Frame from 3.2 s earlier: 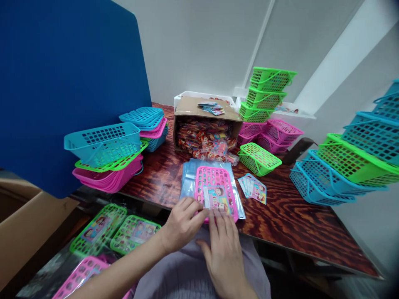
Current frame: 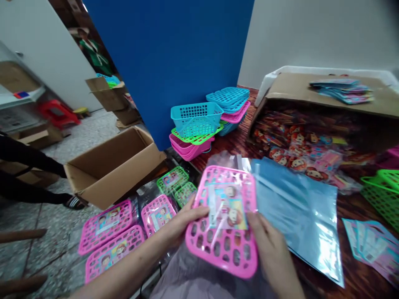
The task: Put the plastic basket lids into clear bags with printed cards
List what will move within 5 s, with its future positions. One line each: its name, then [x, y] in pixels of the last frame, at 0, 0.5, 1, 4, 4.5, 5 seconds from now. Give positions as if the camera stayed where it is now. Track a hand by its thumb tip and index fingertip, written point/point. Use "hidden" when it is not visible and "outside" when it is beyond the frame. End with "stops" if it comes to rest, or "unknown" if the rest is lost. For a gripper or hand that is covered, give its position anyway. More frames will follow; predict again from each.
pink lidded basket in clear bag: [224, 218] [182, 191] [178, 178] [171, 174] stops
printed cartoon card: [227, 207] [181, 185] [177, 176] [169, 172] stops
left hand: [212, 211]/[212, 198] [175, 195]/[176, 194] [174, 182]/[173, 185] outside/[99, 298] unknown
right hand: [249, 214]/[240, 211] [200, 200]/[200, 196] [200, 202]/[199, 207] [191, 183]/[193, 186] [183, 179]/[185, 174] [165, 189]/[161, 190]

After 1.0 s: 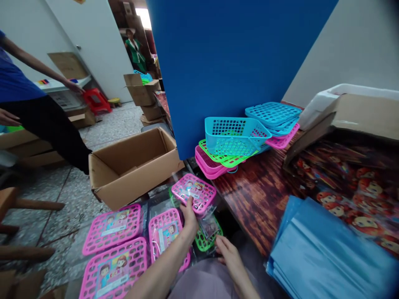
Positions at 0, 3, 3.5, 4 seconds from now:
pink lidded basket in clear bag: [194, 193] [187, 187] stops
printed cartoon card: [194, 190] [185, 184] stops
left hand: [189, 198]/[187, 199] outside unknown
right hand: [218, 237]/[213, 236] [206, 200]/[208, 204] [200, 196]/[202, 189] [180, 207]/[175, 206]

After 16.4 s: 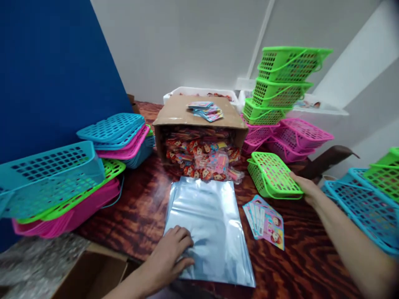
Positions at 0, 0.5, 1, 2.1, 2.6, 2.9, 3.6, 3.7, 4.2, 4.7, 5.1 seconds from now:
green lidded plastic basket: [274, 175] [313, 194] outside outside outside outside outside outside outside outside outside
clear plastic bag: [209, 228] [209, 228] [202, 228] [201, 227] [202, 220] [201, 220] [201, 219] [201, 220] [202, 228] [205, 226] [206, 236]
left hand: [194, 258]/[194, 248] [191, 254]/[189, 254] [192, 238]/[191, 242] [188, 245]/[194, 240] [201, 232]/[197, 233] [189, 236]/[203, 226] [172, 245]/[176, 247] [168, 255]/[174, 255] outside [181, 270]/[178, 243] outside/[179, 257]
right hand: [289, 172]/[284, 176] [347, 201]/[326, 208] outside outside [208, 229]/[209, 230] [219, 227]/[215, 227] [229, 253]/[220, 249] [234, 271]/[223, 264] outside [233, 247]/[219, 232] [229, 289]/[231, 249]

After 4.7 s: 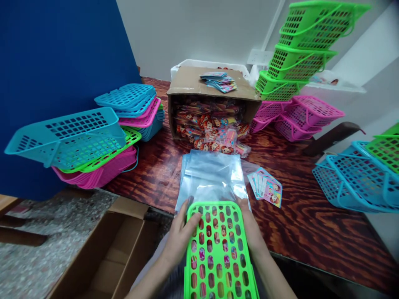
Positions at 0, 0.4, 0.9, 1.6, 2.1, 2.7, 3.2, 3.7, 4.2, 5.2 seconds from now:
green lidded plastic basket: [218, 252] [222, 265] [226, 290] [229, 285] [228, 284] [221, 188] [223, 188] [223, 189] [220, 189] [220, 191]
clear plastic bag: [216, 184] [219, 189] [222, 202] [229, 253] [229, 266] [222, 177] [223, 178] [224, 179] [221, 178] [220, 179]
left hand: [199, 211]/[193, 198] [205, 230]/[196, 205] [197, 237]/[199, 208] [207, 275]/[215, 257] outside/[214, 264] [204, 185]/[197, 174] [218, 192]/[217, 193] [210, 196]/[205, 198] [195, 185]/[196, 187] [206, 176]/[208, 175]
right hand: [242, 197]/[227, 191] [240, 218]/[239, 199] [254, 251]/[253, 210] [264, 294]/[257, 248] outside/[249, 258] [244, 195]/[250, 183] [242, 192]/[240, 193] [247, 213]/[241, 212] [241, 208]/[236, 208] [243, 173]/[230, 182]

